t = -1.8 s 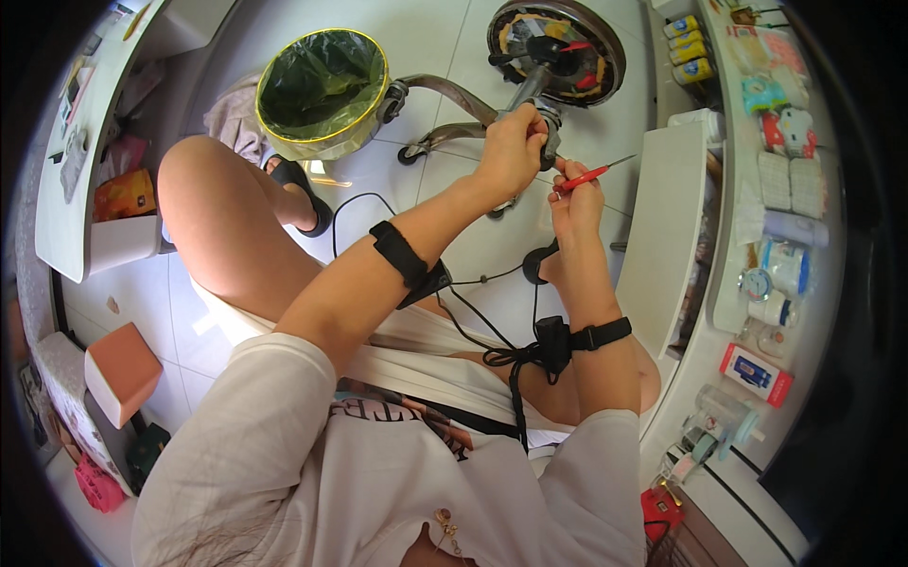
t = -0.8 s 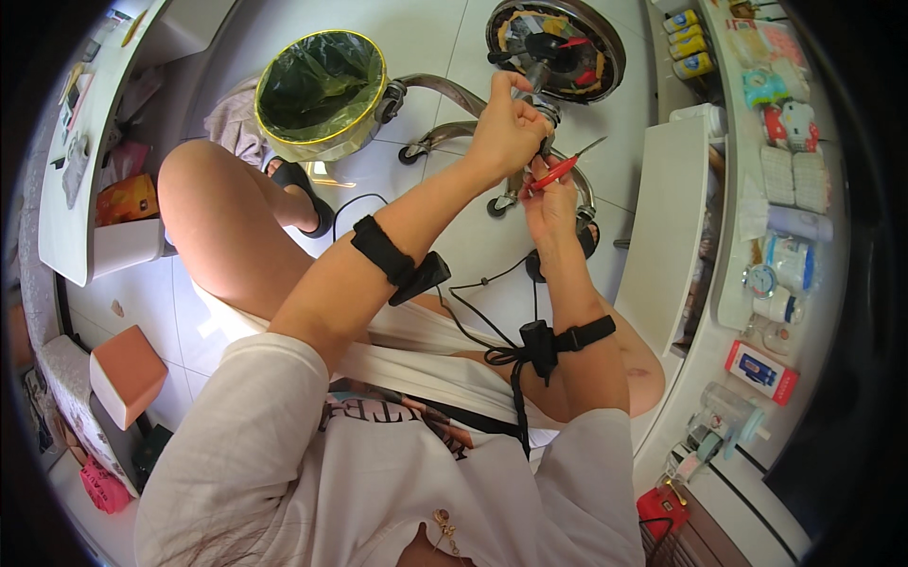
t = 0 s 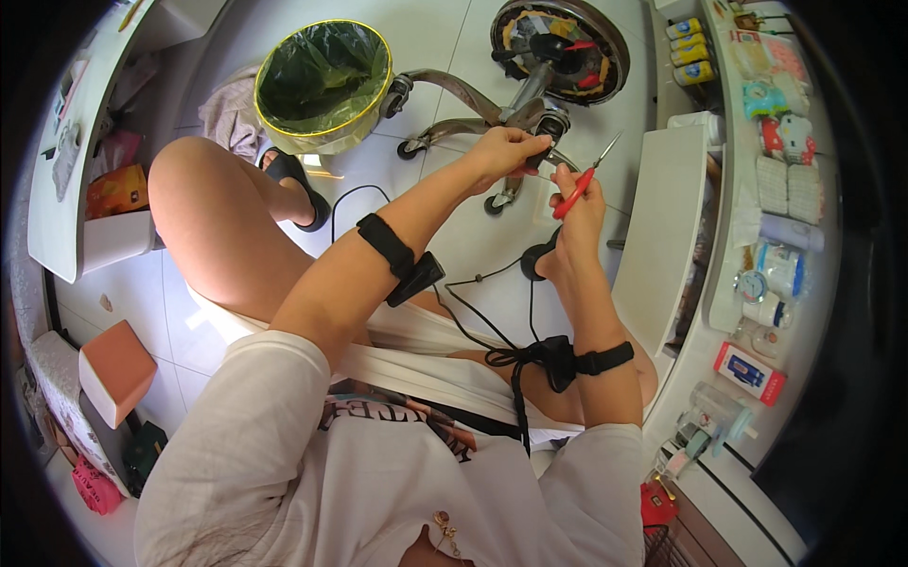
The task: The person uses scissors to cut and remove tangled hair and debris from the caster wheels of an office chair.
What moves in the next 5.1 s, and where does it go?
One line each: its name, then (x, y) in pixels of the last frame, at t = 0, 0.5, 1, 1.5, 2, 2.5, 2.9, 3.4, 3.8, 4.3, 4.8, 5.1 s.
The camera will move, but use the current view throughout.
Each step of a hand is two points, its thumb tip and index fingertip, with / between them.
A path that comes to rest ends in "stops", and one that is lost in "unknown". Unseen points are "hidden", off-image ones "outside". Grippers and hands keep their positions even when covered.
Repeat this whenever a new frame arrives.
red-handled scissors: (583, 181) (582, 191) (556, 209) (551, 204) (558, 206) (546, 210) (549, 203) (537, 201) (530, 203) (586, 188) (551, 201) (565, 209)
left hand: (550, 136)/(542, 153) (546, 133)/(541, 161) (547, 135)/(546, 154) (543, 143)/(542, 146) (551, 136)/(551, 148) (549, 136)/(545, 146) (546, 143)/(549, 147) (556, 139)/(552, 158) (554, 140)/(555, 155) (549, 149)/(553, 149) (546, 154)/(549, 137) (557, 139)/(552, 158)
right hand: (561, 165)/(566, 176) (574, 171)/(560, 191) (570, 184)/(542, 223) (571, 173)/(539, 209) (566, 177)/(539, 211) (567, 184)/(532, 224) (570, 177)/(537, 217) (557, 165)/(527, 200) (552, 168)/(522, 202) (589, 157)/(561, 189) (565, 173)/(535, 216) (577, 180)/(549, 216)

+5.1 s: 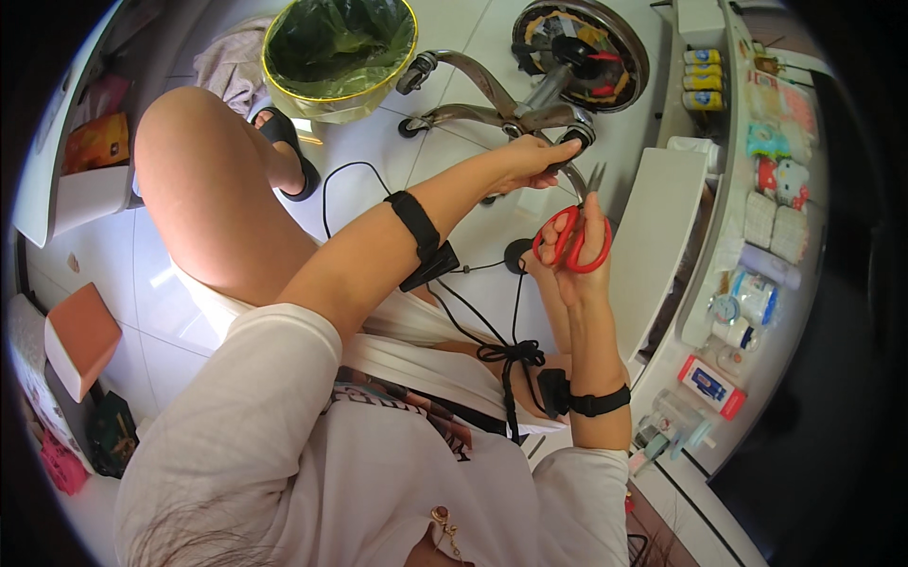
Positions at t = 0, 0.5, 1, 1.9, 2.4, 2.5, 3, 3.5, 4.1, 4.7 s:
red-handled scissors: (580, 220) (611, 185) (603, 191) (600, 209) (579, 232) (579, 232) (586, 226) stops
left hand: (577, 147)/(567, 164) (569, 153)/(568, 153) (574, 160)/(559, 148) (564, 153)/(564, 152) (568, 140)/(563, 164) (568, 140)/(566, 166) (566, 133)/(586, 169) stops
right hand: (597, 195)/(563, 224) (581, 166)/(587, 173) (577, 172)/(583, 178) (583, 199)/(575, 206) (570, 234)/(583, 248) (569, 234)/(582, 249) (580, 227)/(596, 234) (588, 227)/(605, 232) (573, 229)/(602, 236) (579, 227)/(602, 239)

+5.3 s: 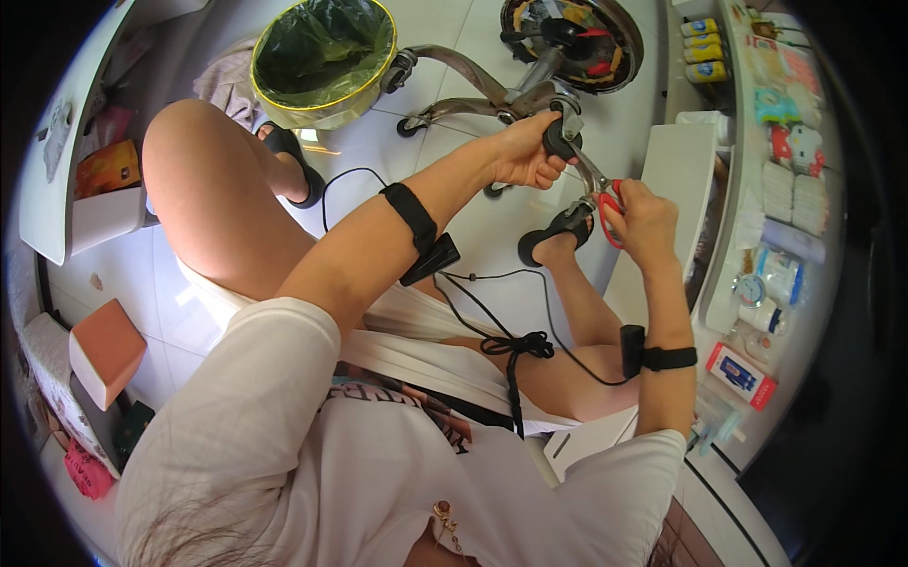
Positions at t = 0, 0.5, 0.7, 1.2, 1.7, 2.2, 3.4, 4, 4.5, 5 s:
red-handled scissors: (606, 191) (609, 186) (613, 176) (567, 211) (586, 220) (579, 208) (539, 205) (561, 218) (593, 209) (510, 210)
black chair caster wheel: (562, 137) (563, 137) (563, 137) (559, 136) (562, 139) (561, 137) (563, 135) (560, 118) (551, 120) (551, 126)
left hand: (560, 116)/(570, 159) (562, 121)/(565, 160) (562, 119)/(563, 160) (559, 118)/(558, 159) (559, 116)/(575, 158) (559, 118)/(578, 155) (557, 116)/(569, 150) (554, 120)/(558, 149) (545, 109)/(551, 143) (524, 149)/(541, 183)
right hand: (602, 200)/(624, 197) (607, 199)/(626, 189) (615, 191)/(632, 179) (580, 208)/(588, 192) (596, 204)/(574, 240) (602, 189)/(569, 224) (567, 172)/(532, 195) (590, 192)/(564, 202) (574, 206)/(575, 215) (510, 239)/(537, 217)

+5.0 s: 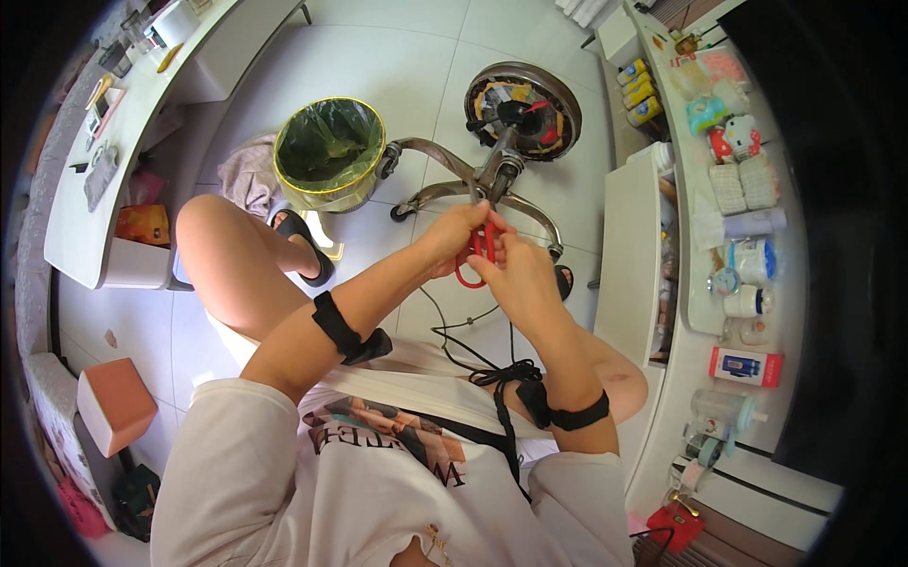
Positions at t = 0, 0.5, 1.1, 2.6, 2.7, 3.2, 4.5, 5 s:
red-handled scissors: (477, 244) (453, 240) (450, 244) (482, 216) (482, 217) (485, 215) (483, 211) (475, 207)
left hand: (481, 199)/(499, 223) (442, 204)/(464, 221) (445, 209)/(461, 226) (505, 189)/(504, 197) (505, 189)/(505, 196) (505, 183)/(507, 194) (505, 194)/(498, 185) (504, 199)/(487, 172)
right hand: (478, 261)/(497, 244) outside outside (517, 190)/(519, 184) (518, 188)/(520, 182) (518, 194)/(519, 185) (524, 187)/(518, 191) (511, 177)/(502, 185)

